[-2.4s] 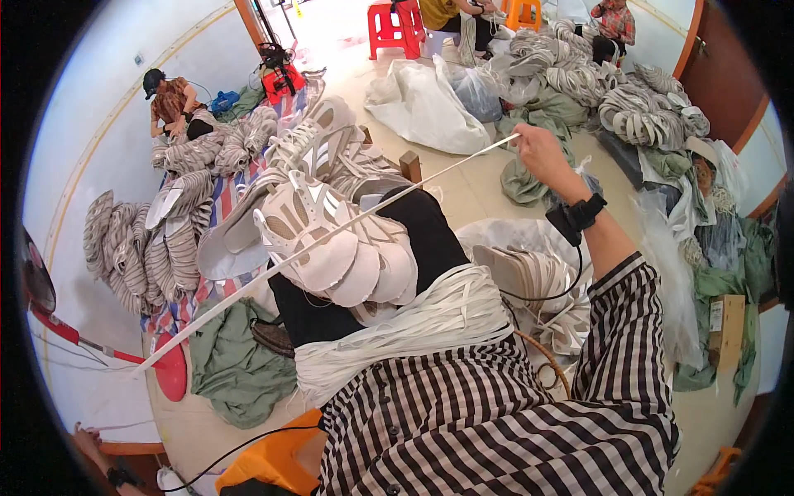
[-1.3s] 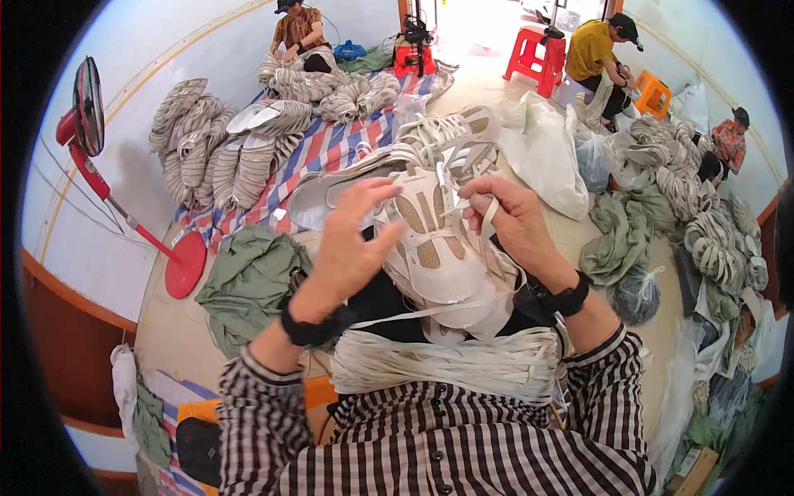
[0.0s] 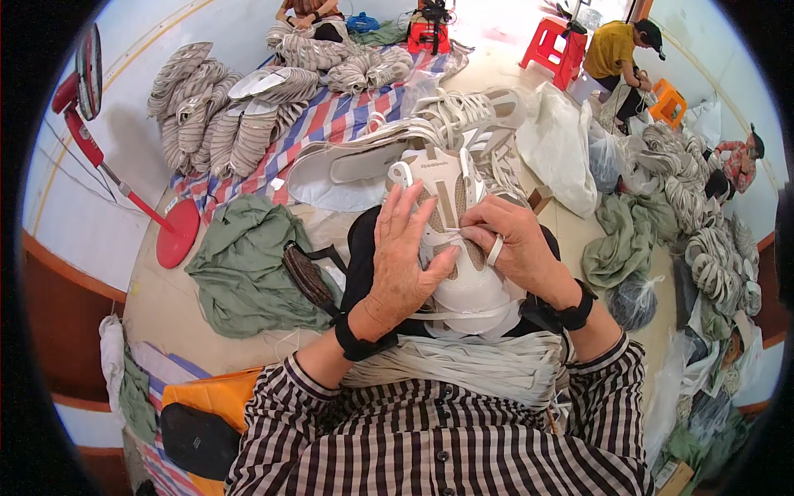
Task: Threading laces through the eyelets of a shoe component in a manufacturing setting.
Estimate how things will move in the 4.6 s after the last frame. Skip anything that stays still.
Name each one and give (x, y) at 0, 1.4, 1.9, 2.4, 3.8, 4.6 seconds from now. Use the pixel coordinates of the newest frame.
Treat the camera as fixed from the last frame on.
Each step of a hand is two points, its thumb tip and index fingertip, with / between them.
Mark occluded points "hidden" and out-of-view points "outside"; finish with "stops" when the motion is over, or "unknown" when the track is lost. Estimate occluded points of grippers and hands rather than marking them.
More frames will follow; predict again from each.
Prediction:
flat off-white shoelace: (449, 236) (448, 239) (451, 237) (447, 231) (449, 218) (444, 215)
white and beige shoe upper: (449, 229) (453, 233) (452, 229) (451, 224) (445, 220) (441, 215)
left hand: (447, 252)/(430, 200) (452, 253)/(435, 199) (457, 254)/(437, 201) (437, 244)/(427, 199) (114, 292)/(111, 290) (389, 252)/(383, 234)
right hand: (468, 234)/(467, 223) (469, 231)/(469, 226) (474, 237)/(466, 218) (469, 223)/(470, 213) (702, 203)/(700, 193) (510, 233)/(505, 219)

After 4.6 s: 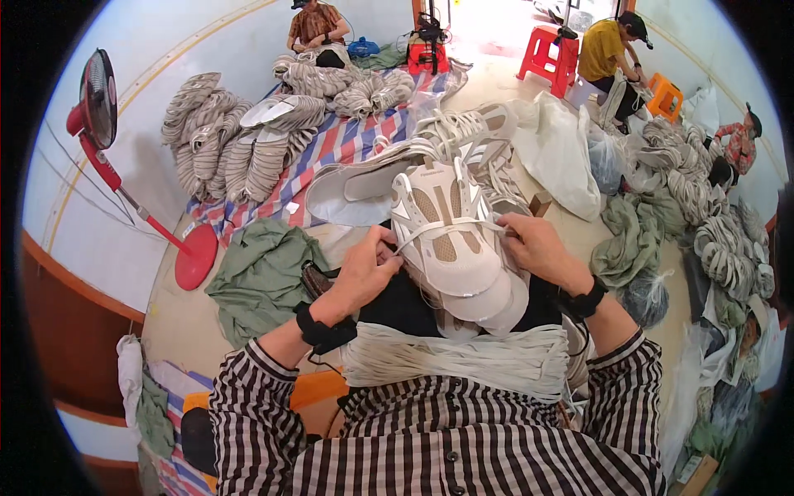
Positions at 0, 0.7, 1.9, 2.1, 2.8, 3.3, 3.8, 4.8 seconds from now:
flat off-white shoelace: (447, 224) (450, 221) (478, 232) (457, 229) (432, 227) (453, 227) (448, 236) (449, 242)
left hand: (398, 261)/(393, 245) (221, 276)/(224, 272) (98, 352)/(100, 353) (98, 361)/(98, 361) (102, 377)/(102, 383) (238, 238)/(251, 225) (401, 239)/(410, 234) (410, 257)/(413, 246)
right hand: (508, 237)/(503, 224) (656, 217)/(651, 220) (758, 304)/(756, 297) (756, 326)/(756, 316) (756, 303)/(755, 298) (514, 203)/(511, 200) (482, 215)/(481, 209) (488, 242)/(471, 226)

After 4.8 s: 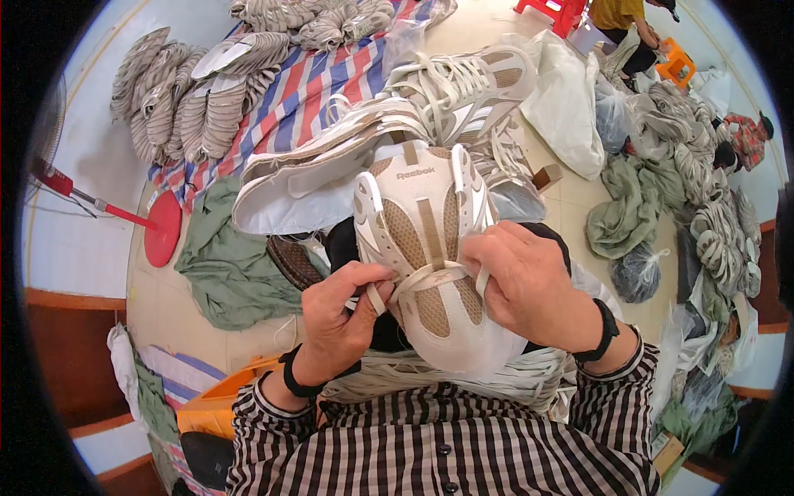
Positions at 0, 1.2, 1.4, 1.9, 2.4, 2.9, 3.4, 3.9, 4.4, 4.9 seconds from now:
flat off-white shoelace: (438, 270) (442, 276) (445, 280) (439, 271) (433, 282) (436, 286) (443, 290) (452, 282) (444, 273) (423, 268)
white and beige shoe upper: (434, 252) (436, 254) (439, 257) (438, 255) (429, 260) (431, 263) (438, 266) (444, 268) (435, 264) (423, 270)
left hand: (384, 287)/(387, 272) (397, 287)/(433, 259) (397, 289)/(432, 260) (371, 272)/(396, 241) (390, 299)/(392, 274) (395, 310)/(393, 285) (404, 309)/(404, 290) (401, 290)/(407, 285) (395, 282)/(396, 271) (397, 257)/(373, 256)
right hand: (492, 270)/(472, 255) (488, 259)/(472, 251) (496, 266)/(480, 256) (501, 260)/(488, 240) (463, 261)/(459, 246) (481, 277)/(475, 254) (482, 284)/(478, 264) (473, 259)/(478, 245) (432, 198)/(441, 210) (412, 203)/(410, 211)

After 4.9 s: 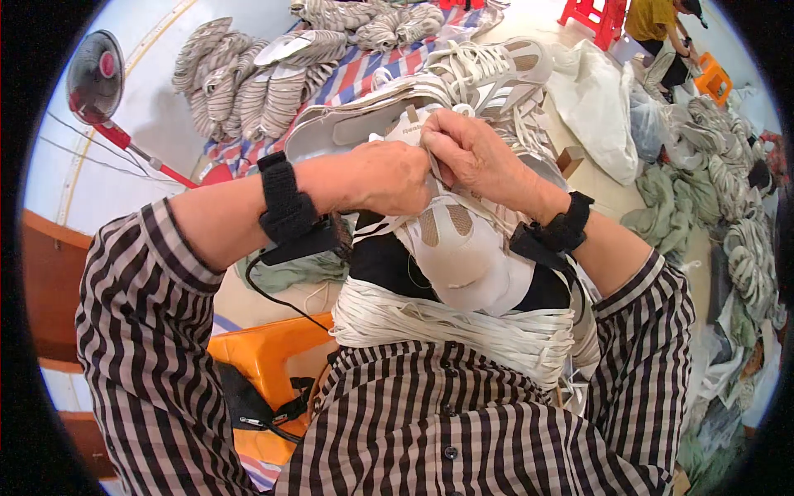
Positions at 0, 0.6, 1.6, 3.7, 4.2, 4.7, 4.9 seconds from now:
flat off-white shoelace: (439, 200) (431, 192) (442, 198) (431, 235) (439, 206) (443, 188) (484, 200)
left hand: (418, 188)/(399, 190) (413, 182)/(399, 189) (438, 147)/(440, 152) unknown
right hand: (430, 138)/(431, 149) (429, 136)/(429, 147) (445, 137)/(446, 145) (439, 125)/(427, 103) outside (433, 101)/(427, 136) (416, 92)/(414, 126)

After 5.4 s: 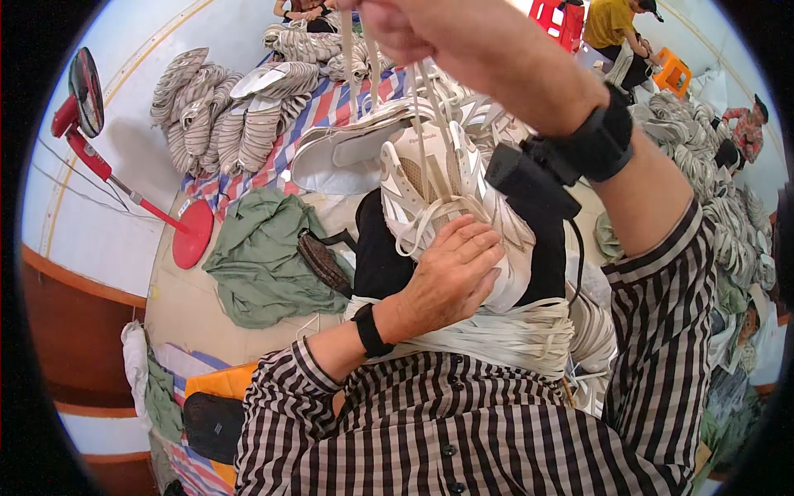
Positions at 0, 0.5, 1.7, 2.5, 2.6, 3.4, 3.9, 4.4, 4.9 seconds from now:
flat off-white shoelace: (449, 200) (451, 191) (460, 170) (460, 130) (461, 131) (466, 182) (462, 190) hidden hidden
white and beige shoe upper: (444, 198) (446, 197) (449, 179) (447, 206) (448, 206) (448, 190) (443, 191) (439, 197) (430, 197)
left hand: (492, 272)/(505, 251) (408, 246)/(406, 221) (460, 229)/(477, 209) (471, 205)/(469, 195) (470, 204)/(468, 193) (481, 259)/(497, 242) (488, 257)/(496, 242) (484, 258)/(487, 246) (484, 256)/(483, 250)
right hand: (343, 6)/(331, 27) (362, 37)/(359, 61) outside/(398, 41) (381, 43)/(364, 54) (376, 41)/(358, 52) (415, 33)/(398, 52) (362, 52)/(355, 48) unknown

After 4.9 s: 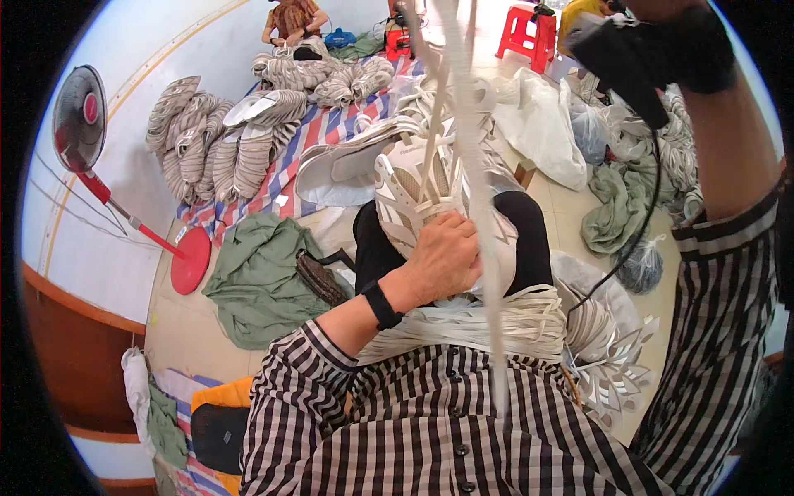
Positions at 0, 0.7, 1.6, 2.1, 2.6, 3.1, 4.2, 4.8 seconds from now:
flat off-white shoelace: hidden (476, 111) (465, 144) (464, 174) (450, 182) (434, 192) (428, 183) (455, 215)
white and beige shoe upper: (428, 198) (412, 187) (406, 193) (438, 198) (438, 194) (439, 194) (434, 195) (452, 218)
left hand: (481, 250)/(480, 245) (433, 191)/(428, 189) (424, 185)/(418, 186) (425, 165)/(429, 164) (484, 243)/(494, 225) (485, 237)/(489, 228) (267, 86)/(281, 95) (229, 270)/(232, 277)

